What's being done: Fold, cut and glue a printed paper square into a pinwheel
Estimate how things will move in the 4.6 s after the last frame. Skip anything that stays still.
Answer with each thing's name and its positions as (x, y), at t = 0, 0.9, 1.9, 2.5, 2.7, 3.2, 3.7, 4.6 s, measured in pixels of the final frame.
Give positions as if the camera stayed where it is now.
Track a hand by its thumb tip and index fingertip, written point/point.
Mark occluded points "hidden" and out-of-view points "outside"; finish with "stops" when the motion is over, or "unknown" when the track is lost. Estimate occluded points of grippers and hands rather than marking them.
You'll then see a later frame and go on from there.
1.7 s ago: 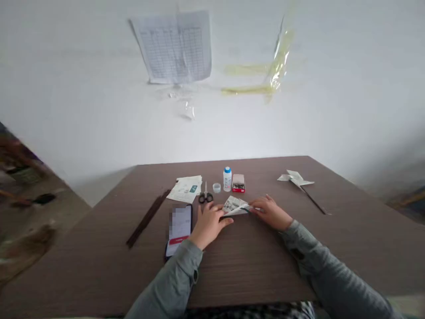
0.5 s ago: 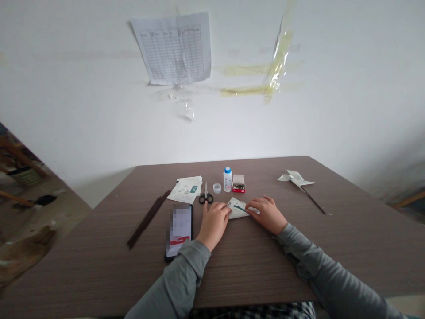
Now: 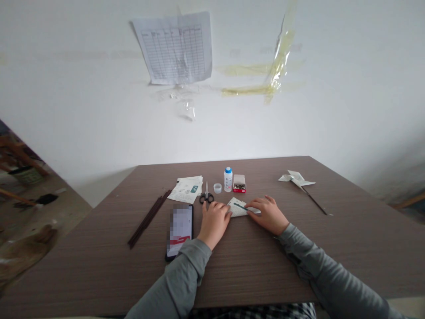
right hand: (249, 210)/(243, 210) (249, 209)/(242, 209) (247, 209)/(241, 210) (245, 210)/(242, 209) (244, 211)/(242, 210) (242, 213)/(241, 207) (249, 212)/(249, 199) (262, 213)/(257, 201)

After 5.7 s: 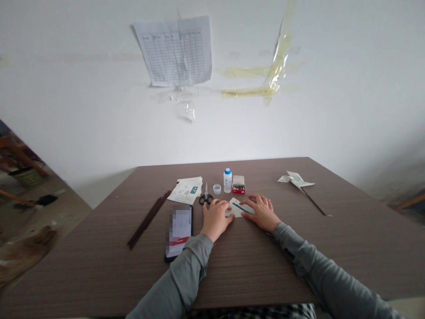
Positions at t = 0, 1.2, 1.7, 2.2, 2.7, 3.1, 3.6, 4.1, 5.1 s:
left hand: (230, 216)/(233, 212) (211, 217)/(218, 212) (229, 217)/(234, 209) (233, 215)/(234, 212) (225, 217)/(230, 210) (216, 217)/(223, 213) (210, 218)/(219, 215) (214, 215)/(226, 210) (227, 215)/(229, 215)
right hand: (242, 212)/(239, 205) (245, 212)/(241, 204) (244, 213)/(239, 208) (239, 214)/(238, 207) (247, 215)/(242, 208) (251, 215)/(248, 209) (259, 214)/(253, 210) (253, 209)/(246, 211) (238, 214)/(234, 211)

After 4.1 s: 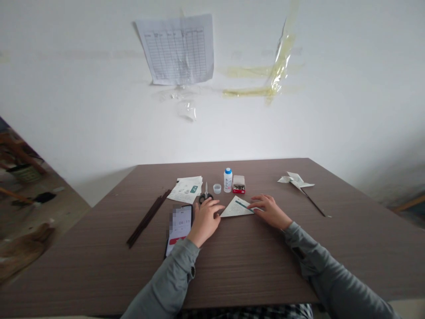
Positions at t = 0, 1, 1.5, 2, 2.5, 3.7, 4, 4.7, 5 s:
left hand: (214, 215)/(226, 210) (227, 215)/(230, 215) (228, 214)/(232, 212) (230, 216)/(230, 211) (226, 216)/(230, 206) (212, 216)/(220, 211) (219, 217)/(224, 210) stops
right hand: (253, 209)/(246, 211) (238, 214)/(234, 211) (243, 211)/(238, 207) (235, 216)/(232, 210) (243, 214)/(239, 208) (258, 211)/(251, 207) (249, 211)/(245, 208) stops

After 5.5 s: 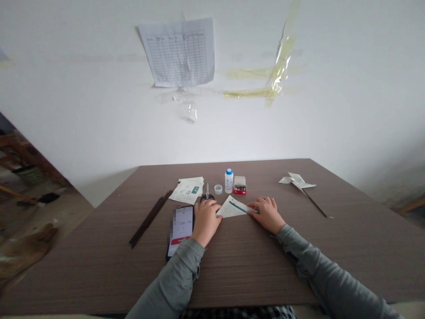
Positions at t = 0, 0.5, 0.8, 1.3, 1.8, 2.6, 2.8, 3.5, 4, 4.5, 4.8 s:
left hand: (217, 217)/(223, 210) (216, 217)/(223, 210) (216, 217)/(222, 212) (216, 217)/(221, 215) (215, 214)/(220, 215) (215, 214)/(220, 216) (216, 215)/(220, 216) (220, 210)/(220, 217) (219, 217)/(223, 215) (228, 222)/(230, 209) (229, 223)/(232, 210)
right hand: (249, 210)/(244, 208) (250, 210)/(248, 210) (251, 210)/(249, 210) (251, 209)/(247, 211) (252, 207)/(247, 210) (249, 205)/(244, 210) (250, 207)/(245, 210) (248, 209)/(249, 217) (248, 212)/(243, 213) (239, 220)/(231, 210) (239, 222)/(231, 208)

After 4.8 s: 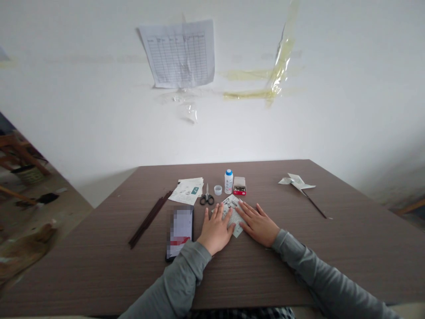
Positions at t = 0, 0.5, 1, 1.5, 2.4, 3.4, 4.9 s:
small black-handled scissors: (207, 196) (207, 196) (207, 196) (207, 196) (207, 196) (207, 196) (217, 205)
left hand: (229, 224)/(232, 211) (231, 225)/(228, 209) (229, 225)/(224, 207) (230, 226)/(235, 212) (229, 225)/(228, 210) (209, 210)/(208, 204) (215, 215)/(220, 217)
right hand: (240, 223)/(231, 209) (244, 220)/(238, 206) (246, 217)/(244, 201) (241, 218)/(230, 210) (248, 216)/(241, 205) (249, 208)/(244, 205) (246, 215)/(240, 208)

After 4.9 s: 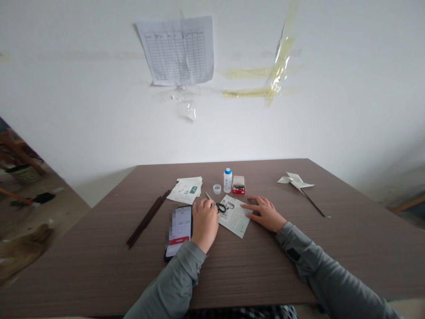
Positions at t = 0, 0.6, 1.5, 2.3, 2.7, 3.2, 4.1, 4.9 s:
printed paper square: (234, 215) (235, 214) (236, 216) (236, 217) (236, 217) (236, 215) (236, 213) (237, 202)
small black-handled scissors: (216, 204) (217, 205) (234, 209) (245, 209) (246, 208) (249, 202) (249, 202) (256, 194)
right hand: (245, 214)/(239, 207) (231, 219)/(223, 209) (244, 208)/(241, 212) (251, 207)/(248, 211) (253, 210)/(249, 209) (255, 206)/(251, 202) (255, 207)/(249, 204) (259, 201)/(254, 198)

